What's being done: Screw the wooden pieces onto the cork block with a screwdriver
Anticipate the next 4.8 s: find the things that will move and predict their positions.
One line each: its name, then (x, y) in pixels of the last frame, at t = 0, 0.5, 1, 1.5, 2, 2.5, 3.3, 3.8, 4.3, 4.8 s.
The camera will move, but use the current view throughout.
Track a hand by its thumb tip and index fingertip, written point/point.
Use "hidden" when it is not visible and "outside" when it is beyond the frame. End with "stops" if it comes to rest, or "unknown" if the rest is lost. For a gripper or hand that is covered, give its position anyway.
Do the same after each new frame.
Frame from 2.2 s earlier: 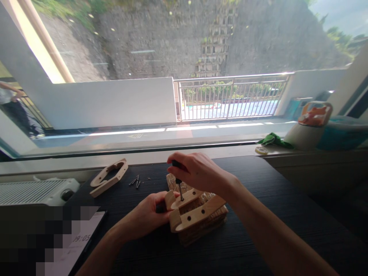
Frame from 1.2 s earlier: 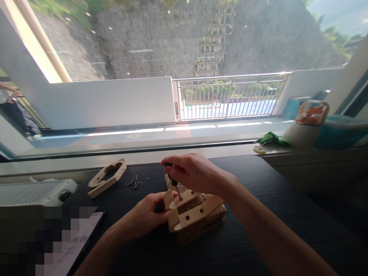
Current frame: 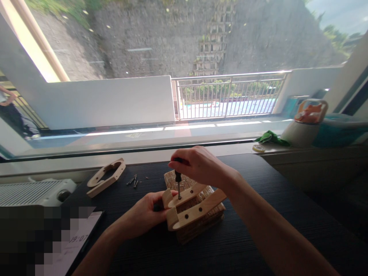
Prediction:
left hand: (178, 212)/(179, 207) (179, 212)/(179, 210) (178, 212)/(180, 207) (178, 212)/(182, 205) (178, 212)/(180, 206) (179, 213)/(179, 209) (178, 212)/(181, 203) (179, 212)/(181, 206) (179, 212)/(182, 200) (179, 211)/(181, 206)
right hand: (171, 164)/(173, 166) (173, 164)/(167, 168) (170, 167)/(171, 170) (169, 170)/(175, 169) (171, 169)/(168, 170) (174, 168)/(166, 170) (172, 170)/(169, 172) (169, 168)/(167, 171) (173, 165)/(168, 167) (175, 165)/(165, 166)

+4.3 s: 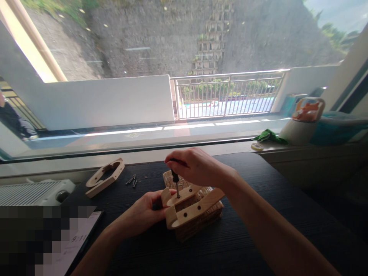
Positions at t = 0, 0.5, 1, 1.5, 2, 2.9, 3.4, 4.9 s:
left hand: (177, 210)/(181, 198) (178, 210)/(179, 204) (178, 210)/(181, 201) (177, 211)/(181, 198) (176, 211)/(177, 207) (176, 210)/(180, 200) (178, 210)/(182, 200) (177, 210)/(180, 205)
right hand: (171, 164)/(166, 166) (173, 164)/(164, 165) (171, 169)/(169, 171) (168, 168)/(169, 169) (171, 167)/(162, 169) (173, 169)/(171, 172) (166, 170)/(167, 171) (167, 171)/(165, 172)

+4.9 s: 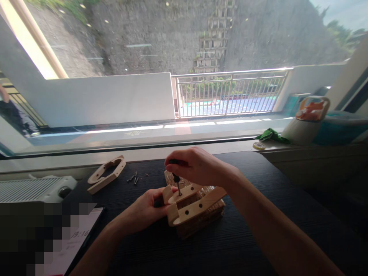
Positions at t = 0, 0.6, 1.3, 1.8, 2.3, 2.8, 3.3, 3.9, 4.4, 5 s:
left hand: (178, 208)/(181, 203) (178, 207)/(182, 198) (178, 206)/(181, 193) (178, 207)/(180, 202) (178, 207)/(182, 196) (178, 207)/(182, 197) (178, 206)/(182, 195) (179, 206)/(182, 195) (178, 206)/(182, 200) (178, 206)/(182, 194)
right hand: (169, 169)/(167, 169) (171, 170)/(164, 173) (172, 165)/(169, 169) (170, 167)/(164, 172) (167, 169)/(171, 171) (172, 170)/(164, 172) (166, 174)/(174, 172) (168, 171)/(170, 174) (167, 170)/(165, 178) (172, 167)/(171, 171)

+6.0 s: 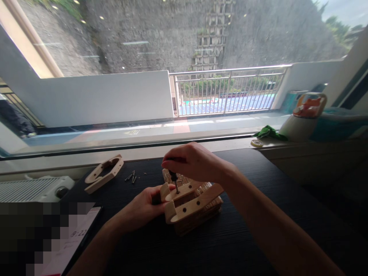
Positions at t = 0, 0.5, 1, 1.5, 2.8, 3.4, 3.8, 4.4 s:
black-handled screwdriver: (174, 175) (174, 175) (174, 175) (174, 175) (168, 169) (172, 188) (168, 170) (173, 174)
left hand: (175, 204)/(178, 188) (175, 203)/(179, 190) (175, 204)/(179, 191) (176, 203)/(180, 191) (179, 202)/(177, 204) (174, 201)/(167, 208) (178, 203)/(175, 204) (181, 202)/(180, 195)
right hand: (165, 165)/(166, 168) (166, 166)/(164, 167) (167, 164)/(163, 166) (166, 169)/(169, 166) (163, 169)/(168, 169) (166, 188)/(172, 189) (161, 171)/(168, 172) (169, 167)/(170, 166)

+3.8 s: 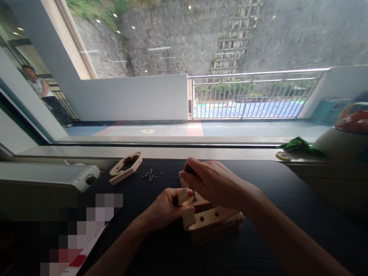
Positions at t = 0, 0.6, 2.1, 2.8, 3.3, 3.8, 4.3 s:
black-handled screwdriver: (191, 175) (196, 179) (196, 179) (195, 178) (196, 177) (197, 180) (197, 181)
left hand: (197, 209)/(193, 209) (201, 209)/(198, 201) stops
right hand: (184, 174)/(190, 176) (192, 171)/(193, 171) (188, 174)/(196, 173) stops

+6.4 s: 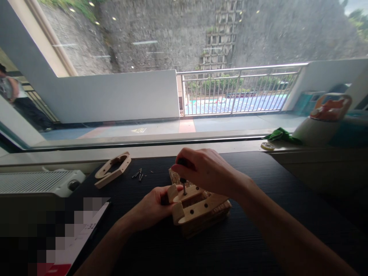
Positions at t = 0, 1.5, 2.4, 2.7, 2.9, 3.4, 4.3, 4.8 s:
left hand: (186, 205)/(187, 201) (185, 205)/(188, 198) (185, 204)/(188, 193) (186, 205)/(187, 201) (185, 206)/(188, 195) (186, 206)/(187, 202) (185, 205)/(188, 197) (185, 206)/(188, 197)
right hand: (175, 167)/(181, 166) (180, 164)/(180, 169) (180, 160)/(186, 168) (177, 168)/(178, 172) (178, 163)/(181, 166) (176, 167)/(177, 171) (177, 164)/(184, 168) (178, 164)/(180, 168)

